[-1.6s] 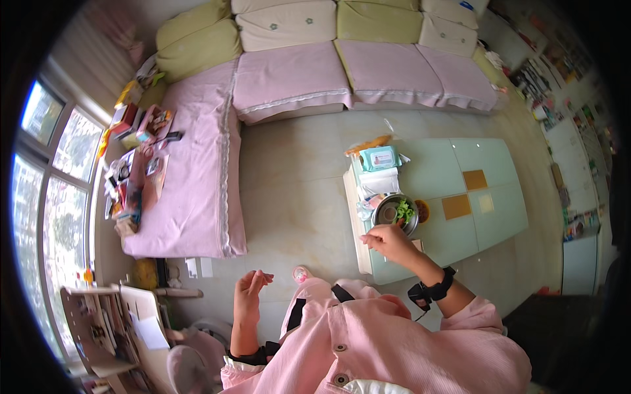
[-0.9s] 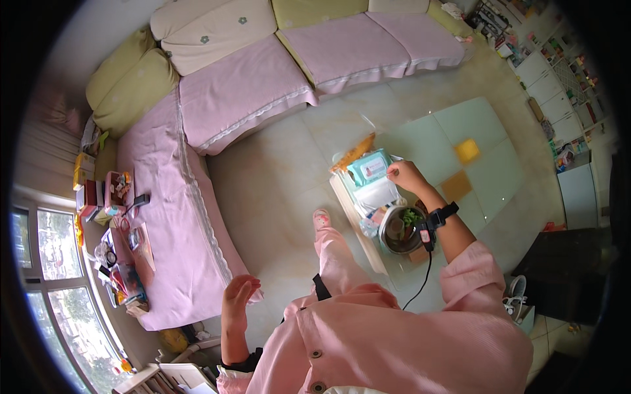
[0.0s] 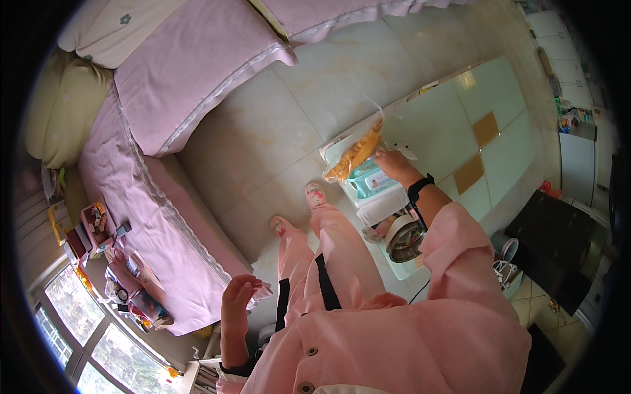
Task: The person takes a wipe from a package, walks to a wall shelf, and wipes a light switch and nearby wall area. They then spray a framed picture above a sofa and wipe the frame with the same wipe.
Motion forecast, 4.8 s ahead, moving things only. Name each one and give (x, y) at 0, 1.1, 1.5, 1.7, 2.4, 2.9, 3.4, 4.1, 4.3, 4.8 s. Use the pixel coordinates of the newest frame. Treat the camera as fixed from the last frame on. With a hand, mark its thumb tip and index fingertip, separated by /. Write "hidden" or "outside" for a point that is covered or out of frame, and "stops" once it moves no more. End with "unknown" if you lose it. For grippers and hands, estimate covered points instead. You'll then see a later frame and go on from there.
teal baby wipes pack: (375, 177) (368, 201) (237, 245) (192, 239) (166, 237) (183, 241) (195, 227) (210, 212) (220, 214) (233, 212)
left hand: (248, 283)/(254, 279) (291, 240)/(286, 210) (173, 283)/(233, 207) (141, 258)/(180, 205) (139, 250)/(159, 211) (138, 251)/(158, 216) (149, 242)/(173, 212) (176, 230)/(200, 195) (207, 243)/(213, 202) (223, 240)/(231, 202)
right hand: (381, 162)/(381, 161) (401, 210)/(408, 202) (284, 275)/(292, 265) (208, 258)/(213, 248) (167, 277)/(148, 235) (184, 219)/(171, 181) (211, 291)/(214, 296) (235, 270)/(238, 267) (239, 262)/(245, 260) (253, 268)/(257, 265)

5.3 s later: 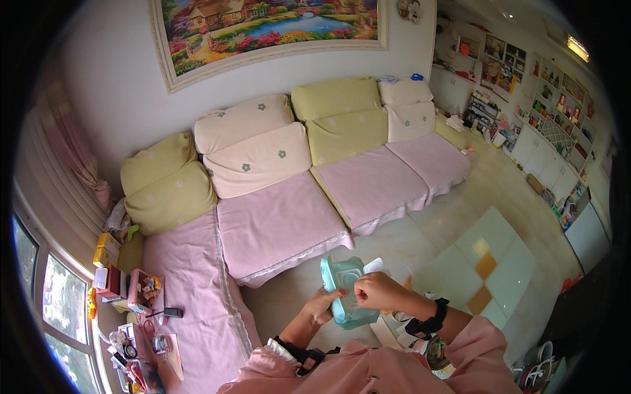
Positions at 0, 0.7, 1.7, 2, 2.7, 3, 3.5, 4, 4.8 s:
teal baby wipes pack: (348, 291) (346, 291) (328, 274) (327, 274) (328, 275) stops
left hand: (346, 291)/(349, 282) (346, 292)/(348, 280) (326, 269)/(326, 263) (328, 269)/(324, 262) (329, 271)/(324, 266) (329, 272)/(324, 266) (331, 274)/(325, 267) stops
right hand: (360, 298)/(362, 297) (359, 298)/(359, 294) (347, 282)/(347, 279) (341, 280)/(343, 275) (343, 279)/(345, 277) (342, 280)/(347, 275) (339, 281)/(345, 281) (362, 263)/(360, 260) (345, 286)/(351, 285)

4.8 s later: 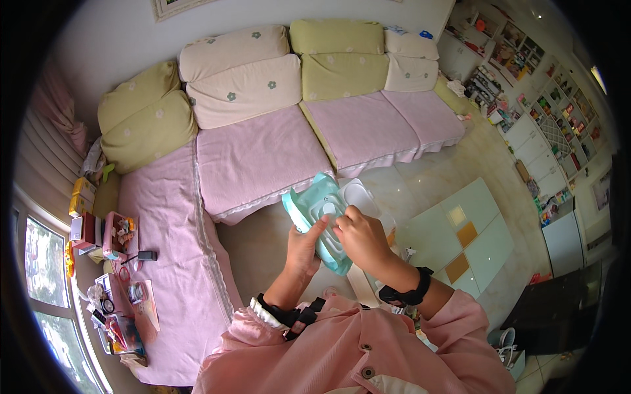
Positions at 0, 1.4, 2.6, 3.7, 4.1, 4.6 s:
teal baby wipes pack: (321, 221) (327, 228) (333, 228) (356, 235) (369, 244) (385, 254)
white wet wipes: hidden (404, 211) (417, 204) hidden hidden hidden
left hand: (325, 217)/(321, 208) (328, 218)/(323, 210) (330, 223)/(327, 213) (346, 240)/(345, 220) (352, 248)/(352, 232) (322, 253)/(321, 252)
right hand: (336, 230)/(344, 230) (469, 183)/(458, 179) (445, 176)/(443, 180) (349, 238)/(346, 240) (354, 252)/(347, 249) (359, 266)/(352, 269)

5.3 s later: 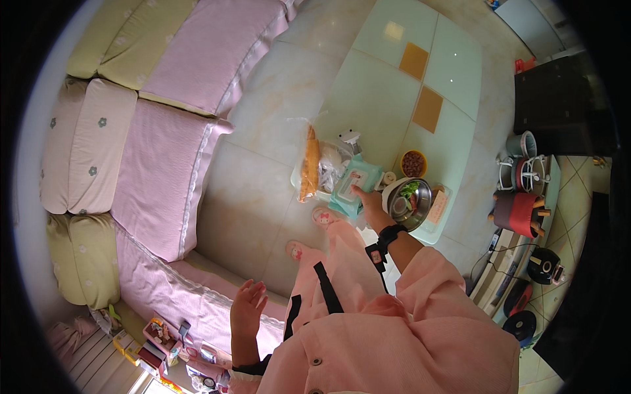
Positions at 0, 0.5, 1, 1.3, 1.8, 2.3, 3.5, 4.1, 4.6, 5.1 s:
teal baby wipes pack: (355, 186) (344, 174) (345, 175) (348, 171) (348, 171) (348, 171) (348, 171) hidden hidden hidden
white wet wipes: (373, 239) (375, 243) (377, 246) (360, 215) (337, 240) (219, 305) (104, 60) (93, 56) (102, 33) (121, 9)
left hand: (244, 290)/(250, 281) (242, 292)/(249, 283) (244, 292)/(250, 282) (234, 293)/(240, 282) (132, 322)/(125, 308) unknown
right hand: (353, 186)/(356, 187) (342, 179)/(348, 183) (347, 183)/(358, 190) (352, 185)/(363, 190) (322, 218)/(321, 218) (207, 292)/(209, 282) (98, 32)/(95, 48) (90, 39)/(93, 44) (95, 15)/(93, 25) (106, 3)/(107, 12)

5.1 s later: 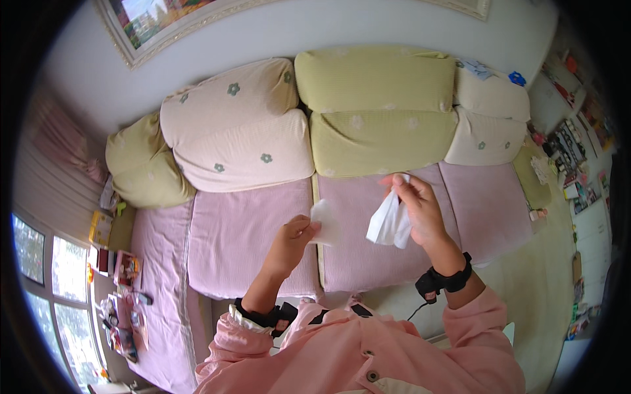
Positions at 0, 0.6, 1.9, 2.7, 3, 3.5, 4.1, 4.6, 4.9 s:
white wet wipes: (388, 221) (323, 239) (296, 231) (289, 241) (289, 251) (285, 243) (313, 205) (290, 236) (320, 236)
left hand: (316, 223)/(319, 228) (310, 238)/(313, 245) (267, 237)/(274, 237) (269, 240)/(273, 235) (280, 250)/(284, 241) (265, 231)/(272, 220) (263, 224)/(276, 207) (278, 220)/(287, 216) (281, 231)/(289, 222)
right hand: (394, 177)/(381, 185) (316, 209)/(311, 203) (306, 231)/(317, 217) (315, 236)/(314, 216) (289, 237)/(284, 224) (309, 224)/(319, 217) (329, 191)/(339, 189) (297, 247)/(288, 231) (309, 217)/(292, 195)

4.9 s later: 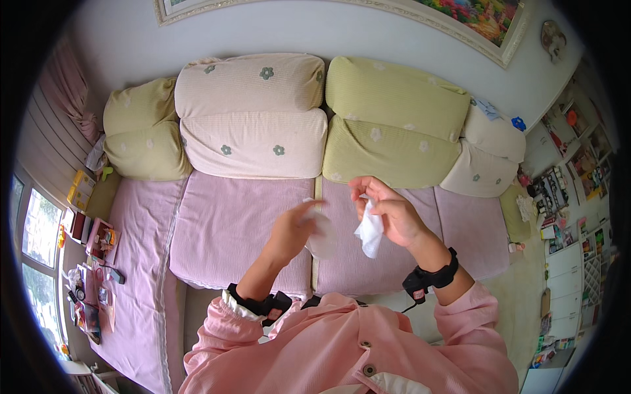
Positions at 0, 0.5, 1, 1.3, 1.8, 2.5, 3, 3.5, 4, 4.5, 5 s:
white wet wipes: (367, 230) (333, 226) (342, 223) (344, 220) (336, 227) (330, 238) (360, 271) (429, 270) (489, 261) (499, 265) (503, 276)
left hand: (321, 221)/(327, 214) (325, 208)/(328, 219) (315, 201)/(326, 217) (332, 220)/(335, 222) (315, 226)/(315, 228) (318, 233)/(315, 228) (358, 260)/(373, 244) (401, 247)/(404, 239) (469, 238)/(461, 236) (495, 245)/(494, 261) (500, 266)/(495, 269)
right hand: (370, 208)/(351, 186) (354, 212)/(354, 204) (361, 203)/(366, 203) (371, 210)/(371, 201) (374, 220)/(371, 200) (359, 229)/(356, 208) (363, 277)/(357, 265) (446, 270)/(435, 259) (496, 259)/(488, 251) (506, 262)/(499, 257) (511, 279)/(515, 272)

